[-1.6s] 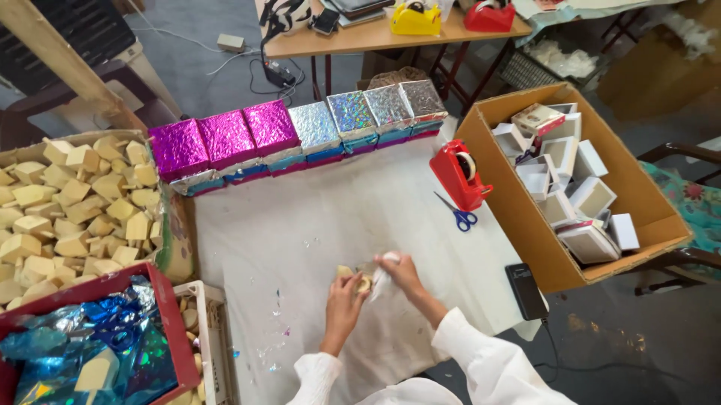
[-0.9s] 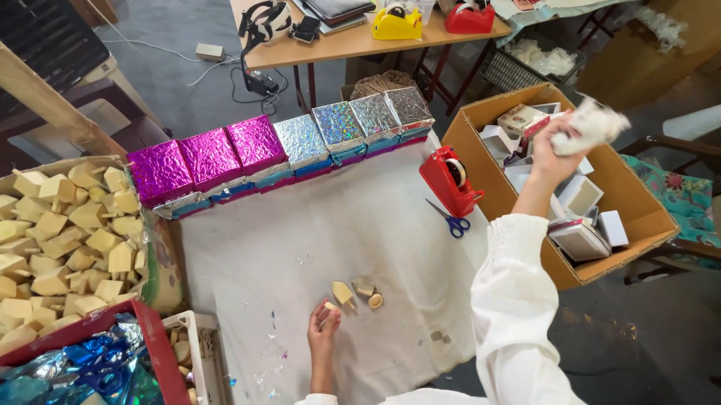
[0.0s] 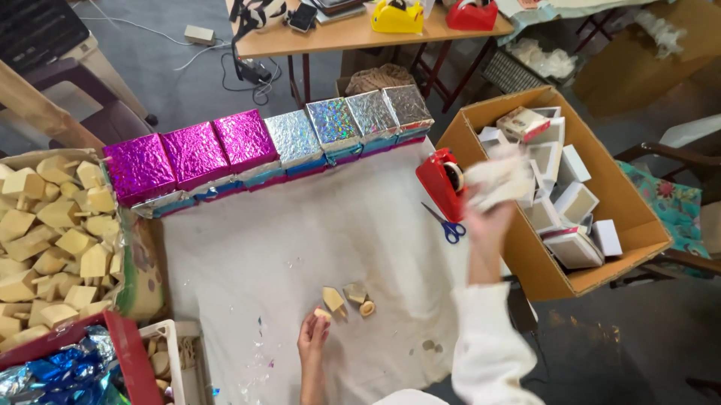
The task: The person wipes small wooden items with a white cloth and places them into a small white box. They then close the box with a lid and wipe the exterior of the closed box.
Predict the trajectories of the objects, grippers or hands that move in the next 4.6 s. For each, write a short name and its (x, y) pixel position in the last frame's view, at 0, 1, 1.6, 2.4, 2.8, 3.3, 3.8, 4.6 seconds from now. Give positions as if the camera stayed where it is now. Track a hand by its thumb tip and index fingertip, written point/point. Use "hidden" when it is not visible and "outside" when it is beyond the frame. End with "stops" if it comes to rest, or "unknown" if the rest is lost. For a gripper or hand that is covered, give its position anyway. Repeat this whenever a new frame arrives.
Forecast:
white cloth: (499, 180) (372, 304) (366, 296) (407, 270) (357, 329) (354, 303) (354, 304) (392, 295)
small round wooden cup: (322, 315) (360, 314) (356, 307) (305, 309) (343, 313) (348, 314) (332, 315) (307, 316)
left hand: (319, 316)/(319, 307) (314, 321)/(289, 298) (335, 316)/(333, 294) (296, 317)/(307, 304) (353, 321)/(338, 304) (355, 322)/(342, 306) (353, 324)/(342, 308) (311, 325)/(300, 305)
right hand: (501, 182)/(493, 169) (369, 309)/(365, 306) (362, 301)/(360, 296) (421, 263)/(412, 262) (357, 308)/(343, 310) (357, 307)/(354, 312) (351, 309)/(348, 309) (390, 280)/(396, 293)

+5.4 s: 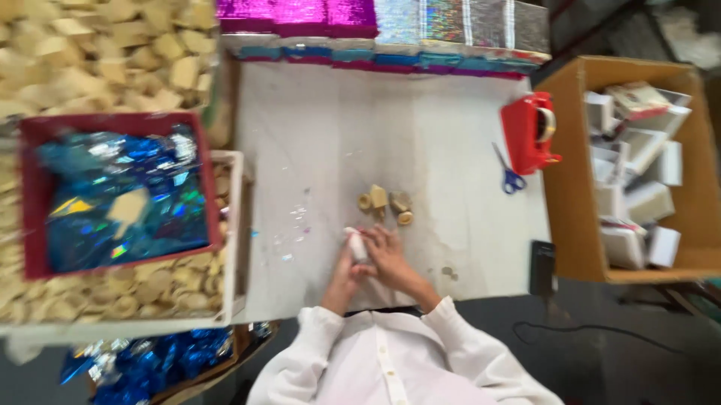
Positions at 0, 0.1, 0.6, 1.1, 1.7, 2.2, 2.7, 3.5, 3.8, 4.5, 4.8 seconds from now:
white cloth: (357, 246) (328, 252) (362, 230) (371, 252) (337, 271) (352, 255) (334, 255) (346, 232) (383, 220) (392, 217) (397, 216)
small open white box: (608, 202) (608, 202) (608, 202) (589, 206) (609, 201) (633, 356) (416, 266) (408, 230) (408, 230) (409, 226) (402, 224)
left hand: (339, 239)/(352, 236) (321, 242)/(329, 240) (345, 207)/(360, 219) (367, 232)/(373, 235) (332, 248)/(346, 251) (349, 236)/(356, 240) (331, 235)/(344, 239) (334, 224)/(338, 218) (378, 220)/(367, 206) (397, 248)/(381, 205) (400, 248)/(375, 199)
right hand: (357, 271)/(359, 234) (369, 296)/(373, 249) outside (588, 221)/(601, 210) (603, 212)/(625, 208) (629, 361)/(634, 347) (399, 289)/(415, 271) (373, 231)/(387, 232) (388, 231)/(395, 217) (394, 226)/(389, 214) (407, 219)/(406, 208)

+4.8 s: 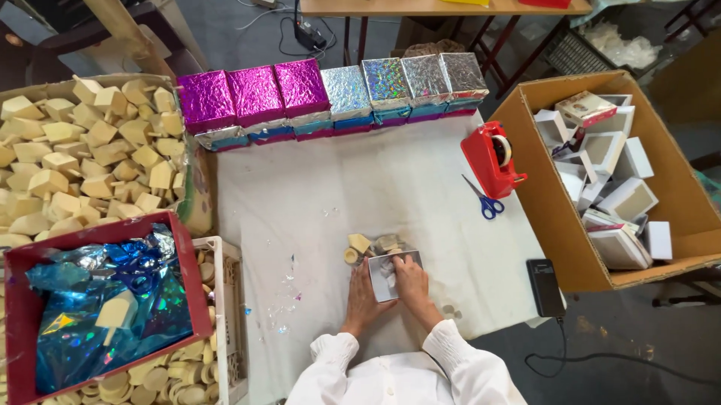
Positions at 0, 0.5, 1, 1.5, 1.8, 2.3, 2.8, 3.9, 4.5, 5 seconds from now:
white cloth: (389, 269) (383, 272) (388, 269) (385, 276) (388, 295) (372, 268) (392, 271) (382, 287) (397, 271) (395, 268)
left hand: (399, 301)/(363, 258) (390, 289)/(369, 258) (401, 303)/(366, 265) (399, 301)/(365, 265) (395, 306)/(363, 268) (392, 302)/(362, 265) (391, 306)/(354, 267) (397, 302)/(362, 265) (399, 303)/(363, 265) (338, 274)/(337, 270)
right hand: (399, 270)/(396, 259) (383, 283)/(374, 270) (394, 276)/(385, 265) (390, 292)/(377, 286) (391, 304)/(383, 299) (380, 275)/(374, 268) (393, 277)/(391, 268) (385, 292)/(378, 291) (404, 273)/(397, 268) (406, 272)/(401, 265)

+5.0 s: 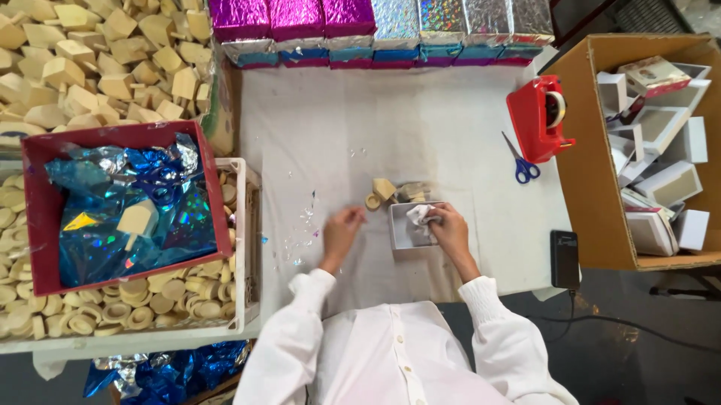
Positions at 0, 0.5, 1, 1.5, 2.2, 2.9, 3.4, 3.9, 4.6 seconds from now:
white cloth: (421, 216) (418, 213) (412, 211) (413, 214) (416, 217) (404, 221) (397, 236) (392, 219) (391, 219)
left hand: (363, 213)/(362, 210) (319, 206)/(320, 200) outside unknown
right hand: (432, 222)/(428, 214) (424, 219)/(419, 212) (418, 218)/(414, 212) (419, 222)/(414, 215) (421, 226)/(414, 215) (410, 223)/(404, 211) (408, 249)/(397, 243) (397, 223)/(389, 217) (390, 224)/(387, 216)

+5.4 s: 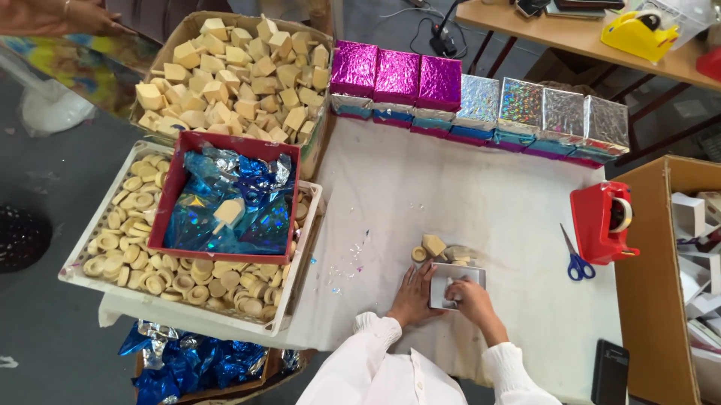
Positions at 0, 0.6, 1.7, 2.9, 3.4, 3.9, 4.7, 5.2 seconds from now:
white cloth: (452, 291) (439, 277) (440, 290) (455, 289) (440, 273) (463, 273) (439, 284) (461, 280)
right hand: (459, 301)/(448, 296) (443, 280)/(437, 270) (446, 301)/(439, 291) (454, 295)/(454, 289) (444, 277)/(439, 266) (463, 282)/(460, 268) (441, 297)/(436, 292) (458, 281)/(457, 273)

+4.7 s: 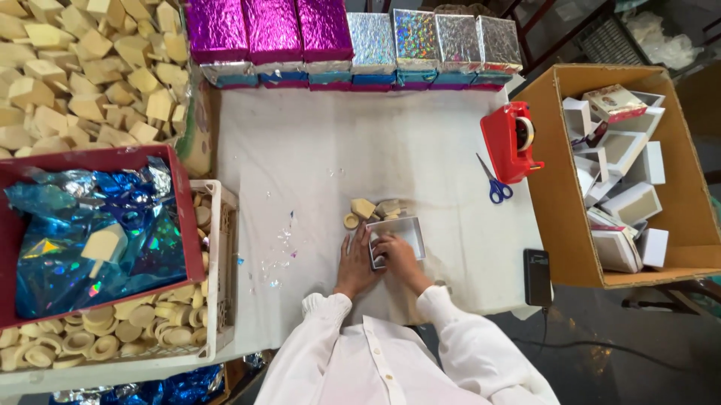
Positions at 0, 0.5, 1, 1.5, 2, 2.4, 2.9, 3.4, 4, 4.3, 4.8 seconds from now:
white cloth: (376, 247) (396, 237) (404, 241) (378, 239) (401, 232) (402, 241) (392, 232) (394, 233) (379, 243) (436, 234) (436, 256)
left hand: (388, 267)/(367, 227) (393, 269)/(369, 228) (394, 268)/(371, 228) (382, 258)/(370, 228) (395, 267)/(371, 228) (394, 266)/(372, 226) (391, 266)/(369, 227) (391, 269)/(370, 227) (391, 270)/(370, 227) (379, 245)/(366, 222) (379, 214)/(369, 199)
right hand: (382, 260)/(375, 256) (393, 239)/(390, 232) (405, 251)/(405, 240) (376, 245)/(372, 236) (406, 238)/(402, 231) (402, 251)/(398, 244) (390, 241)/(386, 232) (398, 240)/(394, 225) (388, 251)/(382, 246) (445, 232)/(439, 223) (449, 231)/(439, 244)

